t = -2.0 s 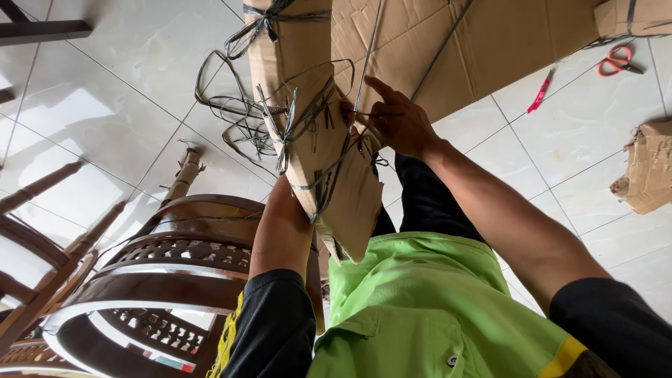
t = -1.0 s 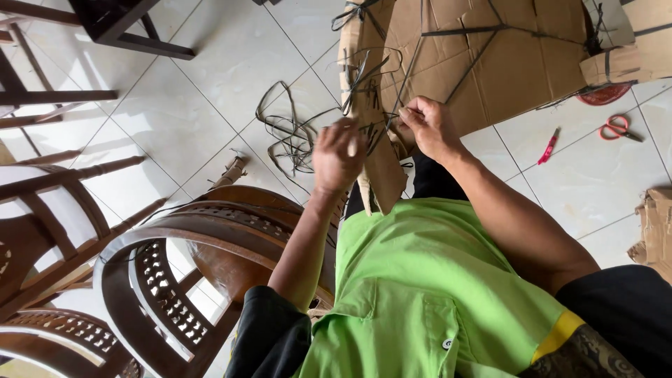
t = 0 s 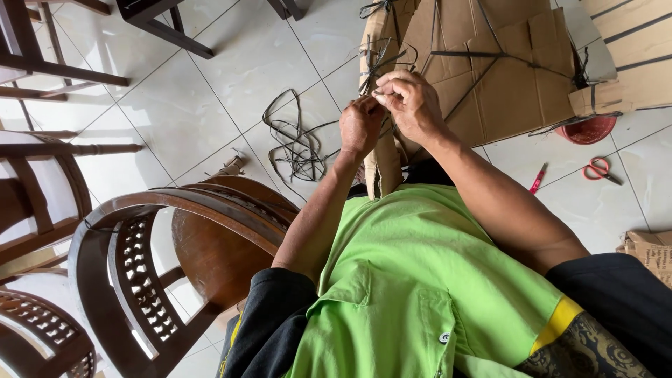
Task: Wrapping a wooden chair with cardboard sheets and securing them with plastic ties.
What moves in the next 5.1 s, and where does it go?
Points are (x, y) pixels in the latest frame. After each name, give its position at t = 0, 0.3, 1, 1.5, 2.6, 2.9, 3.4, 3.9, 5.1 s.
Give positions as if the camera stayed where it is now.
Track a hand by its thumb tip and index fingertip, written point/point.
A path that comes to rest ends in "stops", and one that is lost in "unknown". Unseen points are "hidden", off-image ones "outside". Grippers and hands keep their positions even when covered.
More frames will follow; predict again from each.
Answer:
left hand: (384, 106)/(384, 109) (381, 94)/(371, 117) (366, 96)/(372, 108) (368, 97)/(372, 112) (375, 122)/(370, 116) (359, 111)/(357, 118) (361, 103)/(363, 110) (382, 103)/(384, 102) (373, 96)/(375, 99)
right hand: (379, 94)/(382, 93) (385, 86)/(376, 73) (383, 109)/(379, 103) (373, 112)/(376, 94) (375, 110)/(377, 113) (385, 95)/(395, 103) (402, 102)/(407, 112) (390, 84)/(396, 96) (372, 107)/(373, 91)

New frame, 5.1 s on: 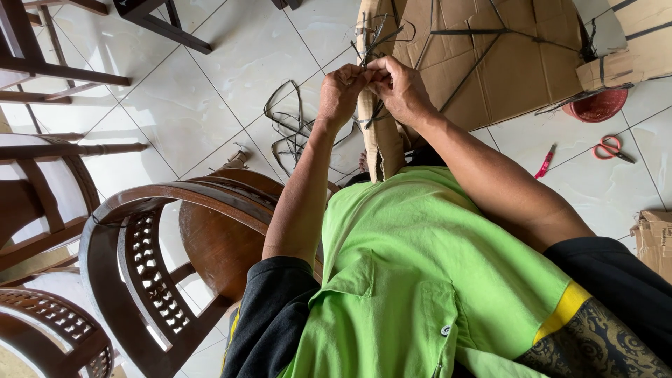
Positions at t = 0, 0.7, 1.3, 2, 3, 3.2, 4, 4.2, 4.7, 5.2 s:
cardboard-wrapped chair: (497, 40) (497, 40) (497, 40) (497, 40) (497, 40) (497, 40) (554, 74) (577, 70) (602, 41) outside
short black plastic tie: (365, 69) (366, 76) (369, 83) (371, 87) (379, 87) (379, 87) hidden hidden hidden hidden
left hand: (369, 74)/(372, 78) (359, 86)/(352, 59) (362, 88)/(363, 82) (366, 91)/(362, 93) (353, 207)/(352, 211) (358, 198)/(358, 204) (387, 144)/(375, 144) (393, 142)/(378, 147) (394, 143)/(375, 142) (392, 135)/(373, 135)
right hand: (368, 85)/(368, 68) (370, 84)/(371, 81) (375, 87)/(368, 87) (370, 82)/(372, 84) (472, 177)/(469, 174) (471, 176)/(470, 172) (570, 229)/(566, 225) (581, 244)/(578, 241) (627, 165)/(623, 160) outside

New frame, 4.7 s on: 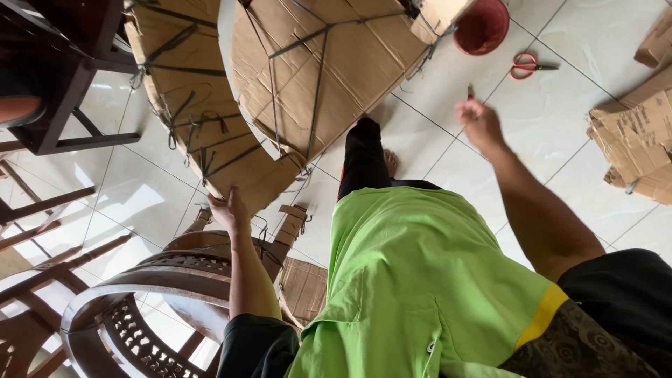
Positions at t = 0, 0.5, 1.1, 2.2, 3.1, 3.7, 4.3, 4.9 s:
cardboard-wrapped chair: (315, 47) (285, 3) outside outside outside (313, 3) (360, 63) (360, 63)
left hand: (236, 187)/(223, 191) (229, 181)/(222, 185) (228, 176)/(220, 184) (190, 83)/(185, 94) (183, 73)/(169, 79) (203, 85)/(149, 84) (378, 235)/(374, 237) (382, 272)/(381, 268)
right hand: (461, 113)/(457, 108) outside outside outside outside (468, 96)/(469, 93) (455, 150)/(450, 146) outside

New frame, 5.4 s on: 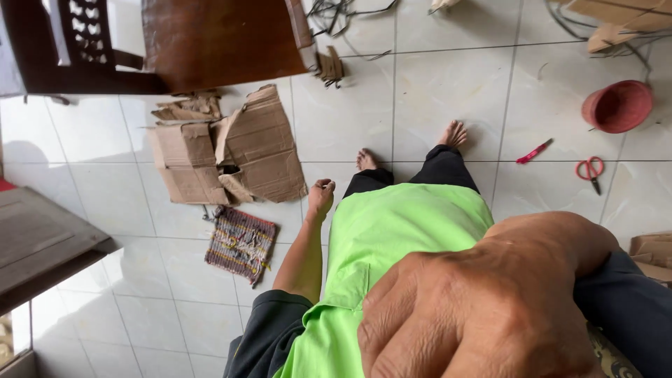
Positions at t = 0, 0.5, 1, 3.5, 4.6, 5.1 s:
long black plastic strap: hidden hidden hidden (395, 4) (416, 26) (416, 26)
left hand: (334, 183)/(330, 182) (307, 194)/(307, 193) (301, 180)/(301, 180) unknown
right hand: outside (226, 328)/(224, 312) (335, 55)/(335, 62) (403, 23)/(402, 21) (315, 71)/(312, 49) (302, 73)/(307, 62)

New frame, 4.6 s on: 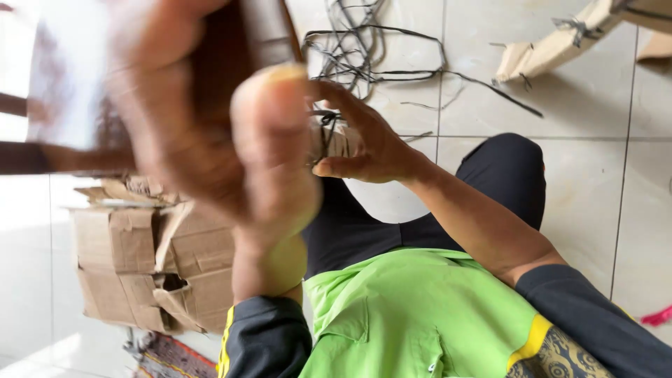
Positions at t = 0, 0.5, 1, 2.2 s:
right hand: (323, 158)/(321, 107) (293, 158)/(306, 135) (287, 158)/(292, 129) (349, 194)/(368, 145)

